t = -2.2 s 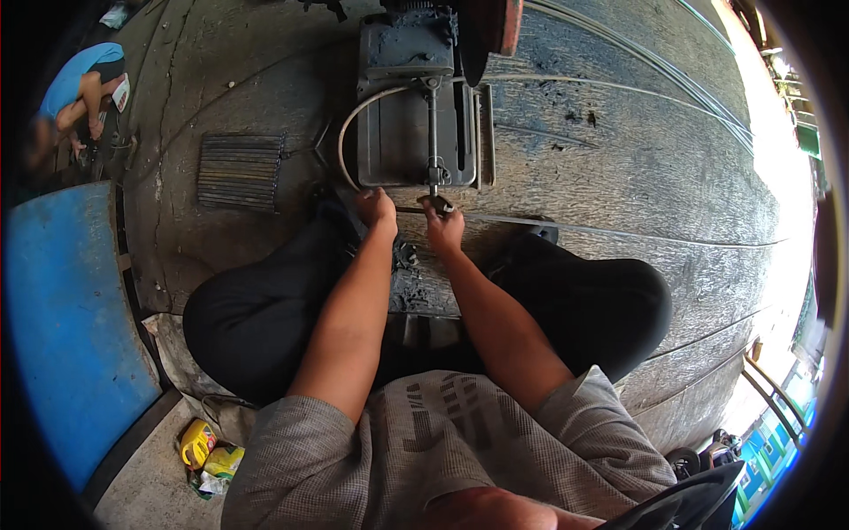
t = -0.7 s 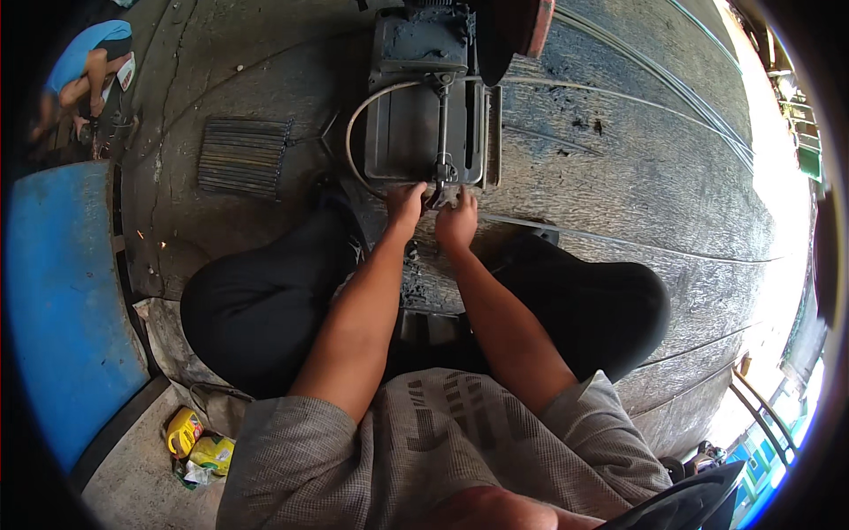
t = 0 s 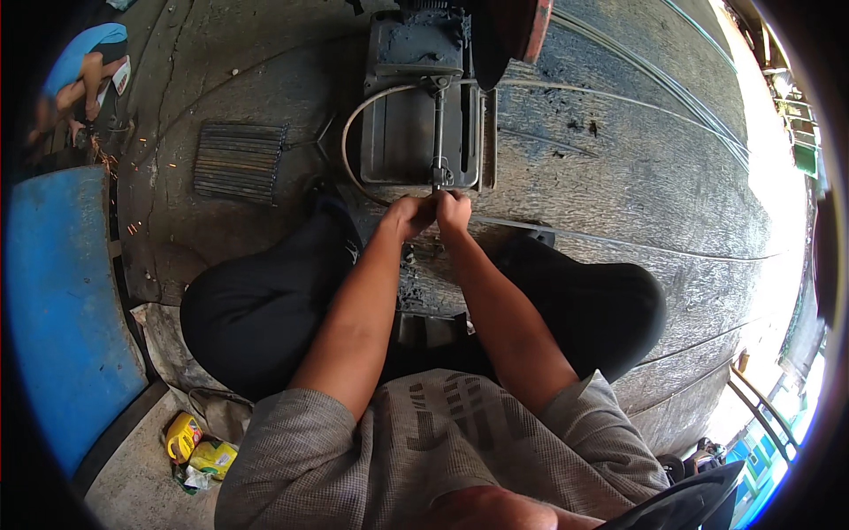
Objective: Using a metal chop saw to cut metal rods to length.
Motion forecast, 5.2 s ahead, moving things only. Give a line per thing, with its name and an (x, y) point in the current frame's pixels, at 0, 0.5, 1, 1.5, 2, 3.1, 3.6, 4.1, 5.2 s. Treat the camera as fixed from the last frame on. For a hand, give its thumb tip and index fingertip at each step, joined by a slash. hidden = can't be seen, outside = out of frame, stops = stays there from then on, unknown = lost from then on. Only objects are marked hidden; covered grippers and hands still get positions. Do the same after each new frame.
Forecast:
long U-bent steel rod: (344, 142) (344, 142) (344, 142) (344, 142) (344, 142) (607, 93) (625, 112) (602, 90) (519, 101)
left hand: (436, 195)/(444, 197) (438, 198)/(435, 197) (437, 198)/(416, 192) (390, 185)/(405, 184) (394, 179)/(412, 196) (540, 85)/(516, 89) (543, 96)/(518, 96) (527, 86)/(503, 91) (453, 143)/(444, 134)
right hand: (439, 191)/(443, 196) (461, 180)/(455, 188) (464, 190)/(468, 195) (449, 193)/(436, 211) (427, 195)/(433, 208) (644, 100)/(641, 107) (659, 126)/(658, 134) (643, 101)/(637, 101) (666, 111)/(666, 122)

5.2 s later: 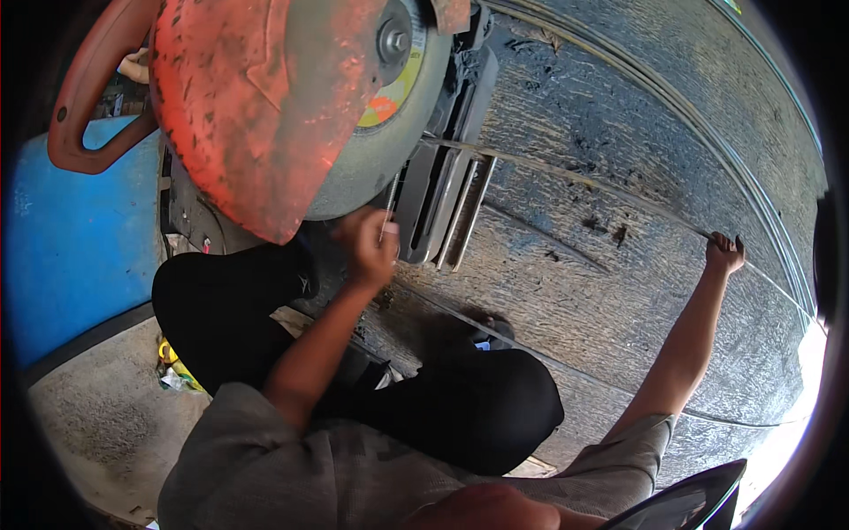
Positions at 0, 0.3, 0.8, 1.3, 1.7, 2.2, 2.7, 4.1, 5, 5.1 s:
long U-bent steel rod: (544, 167) (542, 171) (530, 160) (529, 156) (533, 156) (534, 158) (531, 158) (641, 193) (517, 150) (514, 151)
left hand: (391, 224)/(384, 211) (321, 190)/(312, 189) (366, 264)/(361, 269) (331, 256)/(366, 262) (364, 267)/(376, 268) (372, 277)/(370, 278) (363, 269)/(377, 272) (553, 216)/(566, 181) (309, 201)/(307, 213) (286, 213)/(291, 223)
right hand: (737, 234)/(732, 248) (736, 233)/(732, 247) (735, 231)/(733, 243) (737, 230)/(735, 243) (735, 230)/(733, 242) (733, 231)/(732, 244) (732, 230)/(731, 239) (718, 222)/(716, 223) (745, 224)/(744, 232) (742, 219)/(742, 230)

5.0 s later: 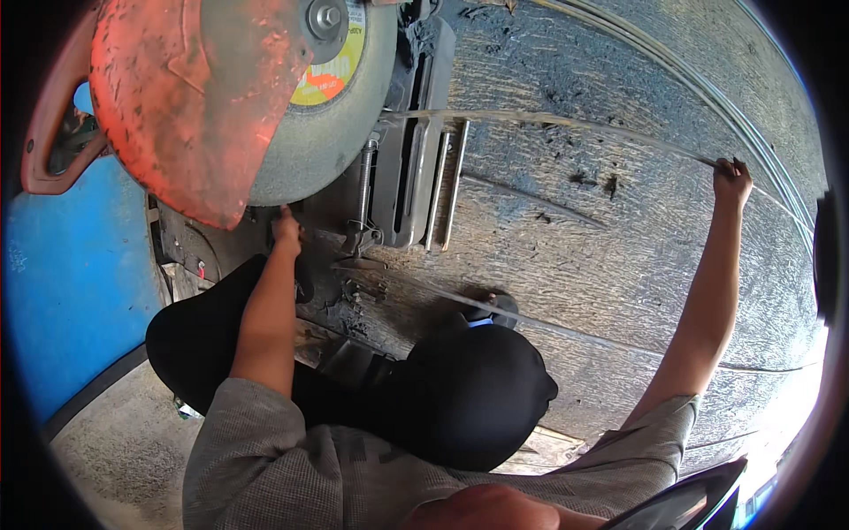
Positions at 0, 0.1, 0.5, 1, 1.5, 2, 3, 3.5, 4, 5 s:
long U-bent steel rod: (491, 115) (487, 116) (248, 227) (294, 310) (224, 281) (245, 242) (402, 136) (409, 118) (407, 117) (253, 190)
left hand: (292, 201)/(293, 215) (271, 217)/(279, 227) (260, 259)/(272, 266) (264, 254)/(279, 262) (261, 268)/(279, 267) (274, 258)/(292, 265) (242, 208)/(258, 222) (252, 207)/(260, 216) (261, 210)/(265, 222) (282, 189)/(301, 203)
right hand: (741, 161)/(742, 169) (737, 156)/(739, 166) (764, 217)/(757, 220) (781, 308)/(770, 326) (776, 328)/(768, 340) (764, 241)/(762, 258) (729, 198)/(729, 207) (735, 182)/(736, 186) (717, 174)/(712, 169) (546, 323)/(553, 331)

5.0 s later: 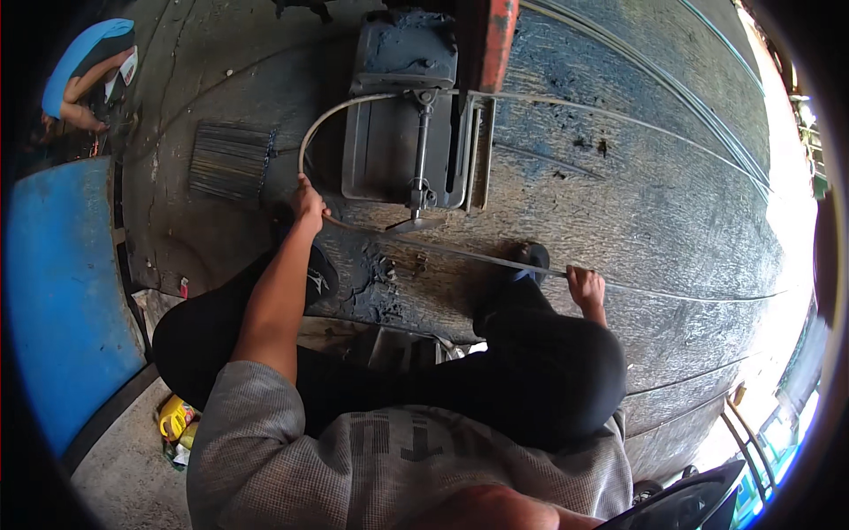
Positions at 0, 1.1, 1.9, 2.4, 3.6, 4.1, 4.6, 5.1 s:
long U-bent steel rod: (302, 152) (323, 151) (316, 150) (322, 144) stops
metal vise screw T-handle: (415, 224) (415, 224) (417, 220) (415, 220) (429, 223) (416, 220) (438, 212) (419, 218)
left hand: (297, 174)/(316, 190) (323, 173)/(343, 194) (335, 174)/(335, 191) (390, 206)/(397, 211) (421, 203)/(428, 212) (411, 210)/(416, 217) (438, 193)/(454, 197) (423, 213)/(436, 210)
right hand: (567, 269)/(572, 277) (536, 210)/(540, 192) (421, 214)/(431, 215) (420, 215)/(436, 206) (433, 210)/(438, 211) (432, 219)/(444, 215) (415, 219)/(443, 222) (427, 224)/(424, 221)

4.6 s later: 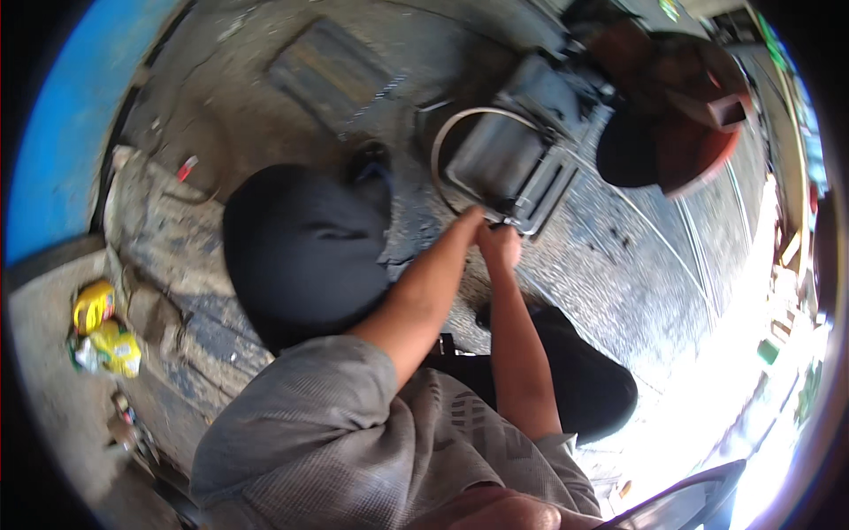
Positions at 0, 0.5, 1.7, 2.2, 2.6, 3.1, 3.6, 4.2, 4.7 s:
metal vise screw T-handle: (495, 224) (489, 223) (477, 223) (473, 222) (475, 221) (474, 221) (472, 223) (480, 219) (508, 238)
left hand: (484, 207)/(493, 216) (482, 219)/(491, 222) (491, 229)/(466, 207) (485, 230)/(464, 206) (480, 219)/(464, 206) (457, 190)/(455, 199) (472, 209)/(469, 206) (482, 223)/(472, 207) (721, 29)/(694, 37)
right hand: (483, 222)/(498, 235) (486, 230)/(483, 227) (520, 234)/(509, 237) (514, 236)/(502, 238) (516, 233)/(504, 236) (499, 227)/(492, 232) (501, 230)/(496, 232) (507, 230)/(502, 234) (712, 163)/(717, 157)

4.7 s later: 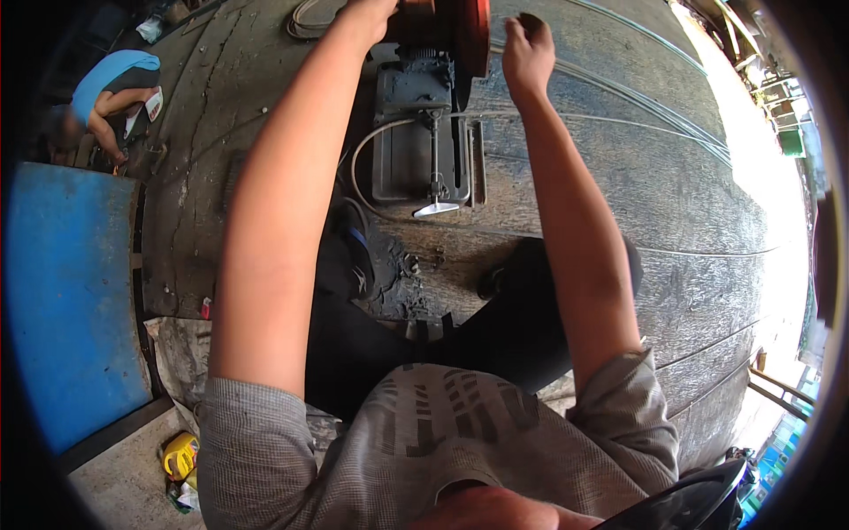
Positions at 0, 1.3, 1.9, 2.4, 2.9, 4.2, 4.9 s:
red chop saw head with cutting disc: (444, 29) (457, 48) (452, 74) (451, 79) (451, 84) (450, 90) (449, 91)
left hand: outside outside (448, 37)/(444, 46) (449, 57)/(445, 62) (448, 72)/(442, 77) (445, 92)/(438, 99) (447, 98)/(435, 108)
right hand: (513, 26)/(521, 18) outside (476, 48)/(489, 11) (475, 61)/(489, 25) (471, 79)/(492, 44) (469, 94)/(490, 62) (469, 100)/(489, 69)

